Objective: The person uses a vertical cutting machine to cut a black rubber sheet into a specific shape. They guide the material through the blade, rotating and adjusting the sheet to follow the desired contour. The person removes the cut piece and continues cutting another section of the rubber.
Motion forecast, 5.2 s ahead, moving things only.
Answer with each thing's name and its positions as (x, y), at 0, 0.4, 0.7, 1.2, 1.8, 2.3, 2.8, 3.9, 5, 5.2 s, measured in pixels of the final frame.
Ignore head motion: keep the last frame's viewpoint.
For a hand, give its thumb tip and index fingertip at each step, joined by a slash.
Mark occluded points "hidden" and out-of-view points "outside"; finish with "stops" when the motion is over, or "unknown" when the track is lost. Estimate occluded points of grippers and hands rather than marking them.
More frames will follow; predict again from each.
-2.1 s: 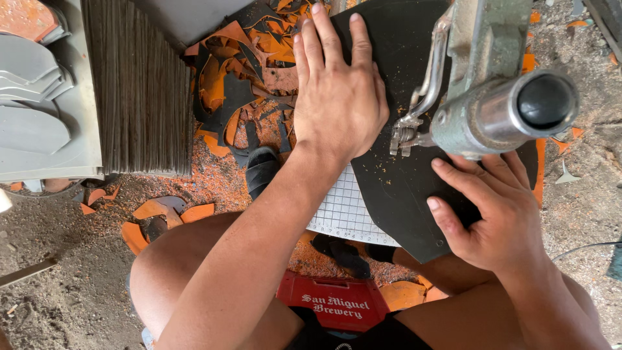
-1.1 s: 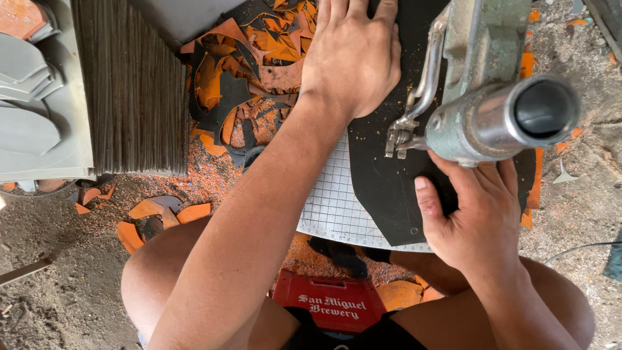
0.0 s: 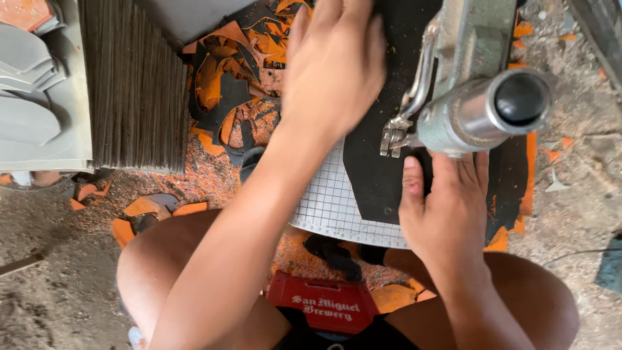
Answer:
black rubber sheet: (408, 97) (400, 111) (403, 106) (407, 101) (409, 97) (411, 93) (424, 86) (520, 67) (556, 80) (558, 81)
left hand: (379, 11)/outside (383, 234)/(354, 191) (381, 215)/(355, 180) (377, 202)/(354, 163) (378, 189)/(356, 148) (375, 173)/(358, 134) (371, 160)/(363, 116) (370, 120)/(388, 80) (371, 128)/(374, 82) (385, 191)/(365, 175)
right hand: (407, 160)/(427, 130) (412, 231)/(430, 179) (413, 224)/(432, 172) (406, 211)/(428, 162) (403, 197)/(424, 150) (399, 186)/(425, 145) (392, 171)/(422, 141) (419, 182)/(446, 158) (420, 179)/(442, 106) (424, 172)/(447, 124)

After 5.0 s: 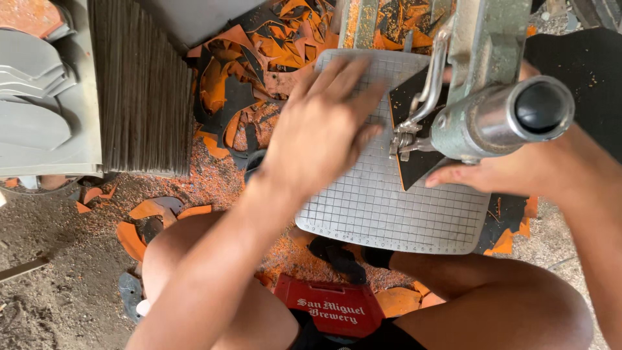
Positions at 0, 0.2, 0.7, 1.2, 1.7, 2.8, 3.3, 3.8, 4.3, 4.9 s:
black rubber sheet: (569, 83) (571, 83) (560, 207) (464, 274) (467, 268) (481, 246) (499, 236) (506, 187) (405, 79) (392, 93)
black rubber cut piece: hidden hidden hidden hidden hidden hidden hidden (360, 298) (342, 265) (342, 265)
left hand: (377, 132)/(381, 86) (393, 197)/(372, 180) (385, 188)/(383, 174) (359, 164)/(370, 160) (379, 159)/(369, 142) (380, 135)/(376, 121) (337, 108)/(342, 96) (317, 135)/(335, 108) (359, 227)/(350, 145) (380, 215)/(358, 150)
right hand: (427, 183)/(449, 109) (431, 175)/(455, 126) (415, 190)/(454, 136) (405, 201)/(445, 169) (410, 186)/(443, 153) (418, 160)/(436, 137) (461, 149)/(466, 109) (368, 334)/(363, 288) (386, 243)/(399, 212) (422, 225)/(408, 205)

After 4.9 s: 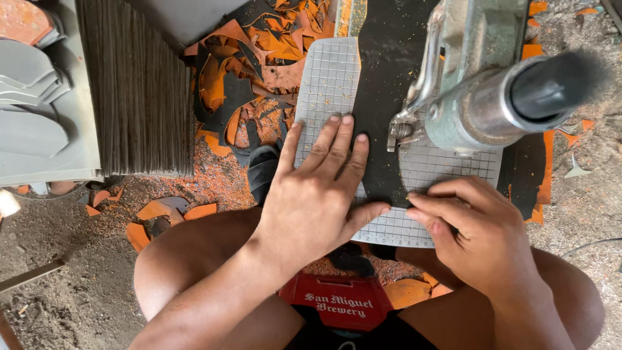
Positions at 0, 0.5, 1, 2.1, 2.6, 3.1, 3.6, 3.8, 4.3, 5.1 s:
black rubber sheet: (394, 78) (390, 74) (390, 65) (385, 59) (380, 54) (380, 48) (374, 48) (362, 45) (330, 36) (281, 42)
left hand: (385, 208)/(359, 140) (389, 210)/(359, 142) (389, 201)/(362, 132) (397, 195)/(363, 125) (397, 186)/(361, 115) (400, 179)/(363, 108) (392, 177)/(361, 104) (363, 164)/(362, 123) (369, 162)/(365, 132) (379, 167)/(371, 119)
right hand: (430, 217)/(415, 196) (429, 214)/(417, 197) (423, 207)/(419, 188) (428, 197)/(423, 178) (421, 186)/(424, 172) (423, 177)/(429, 166) (422, 166)/(431, 157) (428, 165)/(438, 154) (428, 157)/(452, 142) (461, 128)/(474, 110)

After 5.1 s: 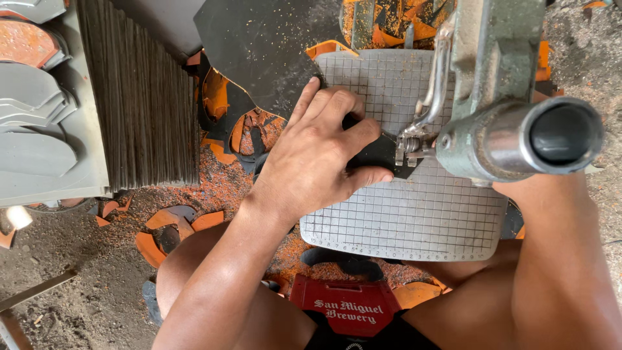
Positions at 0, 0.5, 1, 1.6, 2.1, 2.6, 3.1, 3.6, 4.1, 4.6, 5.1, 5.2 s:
black rubber sheet: (282, 58) (271, 61) (265, 61) (240, 72) (272, 244) (351, 234) (368, 213) (361, 207) (368, 208) (365, 195) (363, 188) (363, 188)
left hand: (385, 183)/(376, 135) (385, 172)/(374, 124) (390, 166)/(370, 116) (378, 156)/(356, 115) (392, 292)/(403, 239) (384, 323)/(342, 240) (419, 290)/(371, 222) (416, 286)/(368, 222) (414, 281)/(368, 221) (413, 259)/(365, 204) stops
right hand: (469, 139)/(483, 120) (455, 130)/(465, 106) (448, 123)/(456, 93) (442, 150)/(451, 117) (421, 265)/(412, 227) (452, 254)/(468, 190) (455, 240)/(486, 165) (417, 267)/(420, 208) (465, 224)/(491, 144) (447, 222)/(465, 161) (446, 217)/(459, 150) (445, 216)/(460, 150)

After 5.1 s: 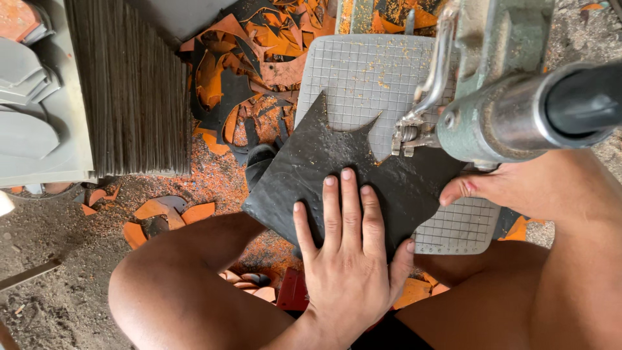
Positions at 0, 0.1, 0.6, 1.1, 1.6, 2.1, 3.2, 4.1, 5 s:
black rubber sheet: (355, 175) (355, 175) (352, 176) (352, 167) (353, 154) (351, 148) (377, 107) (414, 92) (418, 83)
left hand: (409, 242)/(363, 189) (406, 243)/(361, 188) (407, 238)/(361, 188) (405, 229)/(360, 179) (404, 219)/(363, 165) (408, 215)/(364, 159) (376, 188)/(375, 113) (365, 157)/(392, 106) (378, 122)/(400, 68)
right hand: (438, 205)/(452, 137) (437, 204)/(453, 138) (444, 199)/(440, 130) (445, 184)/(451, 127) (447, 176)/(458, 114) (447, 166)/(461, 116) (453, 193)/(492, 154) (422, 214)/(451, 185) (413, 214)/(437, 180)

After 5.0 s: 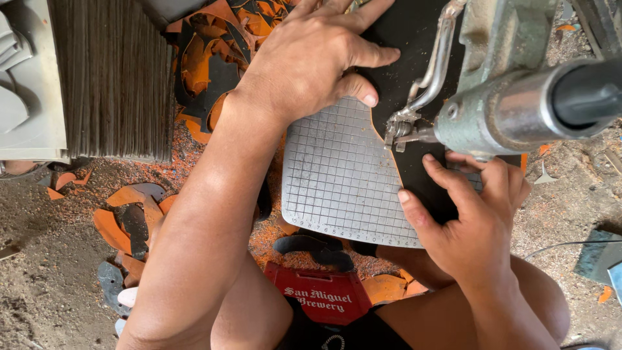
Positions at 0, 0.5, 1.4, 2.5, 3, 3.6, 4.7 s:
black rubber sheet: (413, 68) (413, 69) (411, 62) (306, 109) (306, 151) (345, 191) (357, 160)
left hand: (372, 104)/(397, 52) (381, 91)/(398, 43) (383, 69)/(397, 45) (305, 185)/(279, 75) (317, 246)/(282, 156) (348, 261)/(347, 208) (396, 246)/(362, 148)
right hand: (400, 197)/(424, 164) (391, 185)/(424, 157) (385, 163)/(425, 135) (373, 211)/(383, 168) (387, 235)/(384, 221) (433, 266)/(432, 249) (409, 241)/(427, 185)

